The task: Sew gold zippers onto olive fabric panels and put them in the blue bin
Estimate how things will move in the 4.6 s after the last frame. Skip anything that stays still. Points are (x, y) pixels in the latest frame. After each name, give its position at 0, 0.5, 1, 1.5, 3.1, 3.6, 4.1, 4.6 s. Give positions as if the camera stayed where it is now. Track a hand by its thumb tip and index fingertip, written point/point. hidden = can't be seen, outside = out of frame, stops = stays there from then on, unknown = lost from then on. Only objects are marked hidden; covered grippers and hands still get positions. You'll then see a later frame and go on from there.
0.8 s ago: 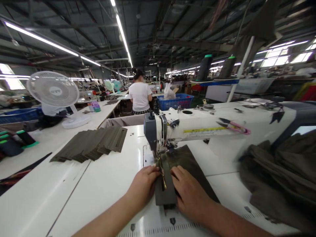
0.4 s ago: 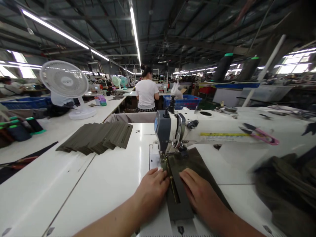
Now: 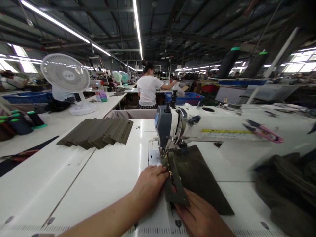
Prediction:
olive fabric panel with gold zipper: (191, 176) (192, 177) (190, 167) (186, 161) (185, 162) (189, 163) (188, 159) (186, 155)
left hand: (166, 182)/(170, 175) (166, 183)/(171, 176) (166, 173)/(170, 168) (162, 162)/(165, 165) (172, 181)/(170, 184) (163, 185)/(171, 179) (166, 175)/(169, 176) (165, 162)/(168, 164)
right hand: (182, 208)/(171, 200) (182, 209)/(172, 209) (177, 190)/(170, 194) (174, 177)/(168, 181) (171, 148)/(174, 151) (179, 183)/(169, 179) (179, 174)/(168, 175) (175, 161)/(169, 167)

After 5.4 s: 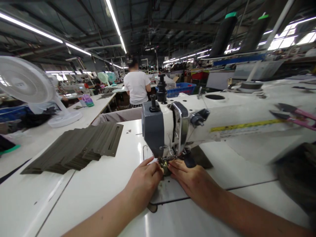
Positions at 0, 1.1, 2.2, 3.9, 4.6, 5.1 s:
olive fabric panel with gold zipper: (188, 159) (185, 157) (212, 198) (211, 205) (208, 199) (207, 195)
left hand: (161, 174)/(165, 173) (162, 173)/(163, 173) (186, 212)/(193, 207) (158, 182)/(162, 179) (159, 177)/(166, 176) (164, 175)/(166, 174)

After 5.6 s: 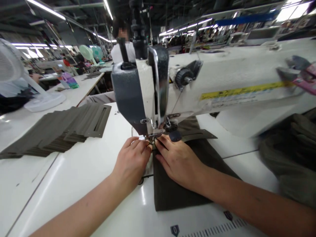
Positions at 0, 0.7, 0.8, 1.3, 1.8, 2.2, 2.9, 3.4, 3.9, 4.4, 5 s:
olive fabric panel with gold zipper: (188, 166) (187, 160) (187, 160) (186, 159) (160, 196) (170, 222) (191, 160) (180, 178) (185, 183) (185, 186) (186, 188)
left hand: (150, 150)/(153, 150) (148, 149)/(150, 151) (148, 149)/(150, 150) (147, 148)/(149, 149) (154, 196)/(163, 186) (164, 186)/(169, 182) (146, 154)/(143, 161) (145, 197)/(154, 190) (148, 174)/(155, 166) (144, 169)/(151, 156) (149, 167)/(158, 160)
right hand: (159, 154)/(155, 145) (159, 145)/(156, 149) (159, 145)/(156, 149) (159, 145)/(155, 143) (201, 227)/(189, 229) (206, 209)/(214, 230) (175, 184)/(170, 178) (175, 141)/(171, 132) (183, 135)/(185, 139) (164, 156)/(158, 148) (162, 160)/(156, 148)

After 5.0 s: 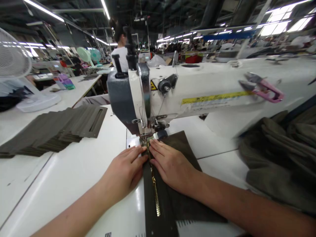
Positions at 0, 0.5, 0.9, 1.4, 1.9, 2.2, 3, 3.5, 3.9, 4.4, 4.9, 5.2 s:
olive fabric panel with gold zipper: (174, 183) (173, 174) (171, 172) (169, 171) (168, 172) (169, 170) (169, 168) (167, 160) (164, 153) (163, 149) (162, 149) (161, 148)
left hand: (141, 165)/(150, 159) (141, 164)/(149, 157) (138, 167)/(149, 159) (142, 164)/(150, 160) (140, 172)/(149, 168) (142, 181)/(151, 173) (146, 182)/(150, 180) (145, 172)/(149, 170) (144, 160)/(149, 157) (138, 160)/(146, 155) (135, 164)/(147, 156) (135, 164)/(145, 156)
right hand: (153, 159)/(148, 147) (155, 161)/(147, 153) (157, 169)/(153, 170) (154, 170)/(146, 161) (152, 166)/(148, 170) (164, 195)/(153, 195) (155, 183)/(149, 166) (154, 167)/(148, 151) (151, 156)/(146, 144) (152, 146)/(150, 150) (149, 149)/(143, 152) (150, 144)/(150, 147)

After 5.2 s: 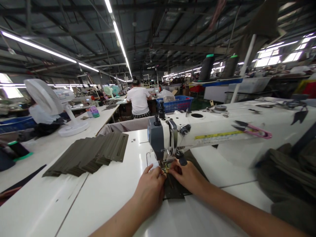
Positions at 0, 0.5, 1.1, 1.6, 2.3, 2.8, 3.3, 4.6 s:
olive fabric panel with gold zipper: (182, 174) (184, 175) (186, 173) (188, 174) (187, 168) (187, 170) (184, 166) (183, 165)
left hand: (160, 187)/(168, 180) (164, 184)/(172, 179) (164, 186)/(173, 180) (166, 190)/(172, 186) (164, 184)/(171, 177) (165, 181)/(167, 181) (162, 179)/(166, 177) (163, 175)/(164, 175)
right hand: (171, 169)/(171, 173) (173, 164)/(174, 166) (172, 161)/(175, 161) (180, 198)/(172, 182) (177, 179)/(169, 174) (175, 184)/(169, 177) (173, 179)/(168, 172) (173, 172)/(168, 171)

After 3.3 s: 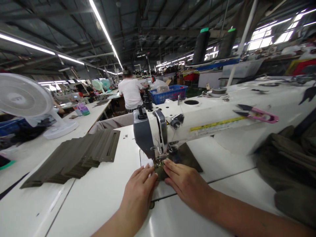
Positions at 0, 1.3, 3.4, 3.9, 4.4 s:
olive fabric panel with gold zipper: (179, 161) (178, 159) hidden (191, 174) (196, 183)
right hand: (168, 176)/(163, 169) (168, 168)/(163, 168) unknown

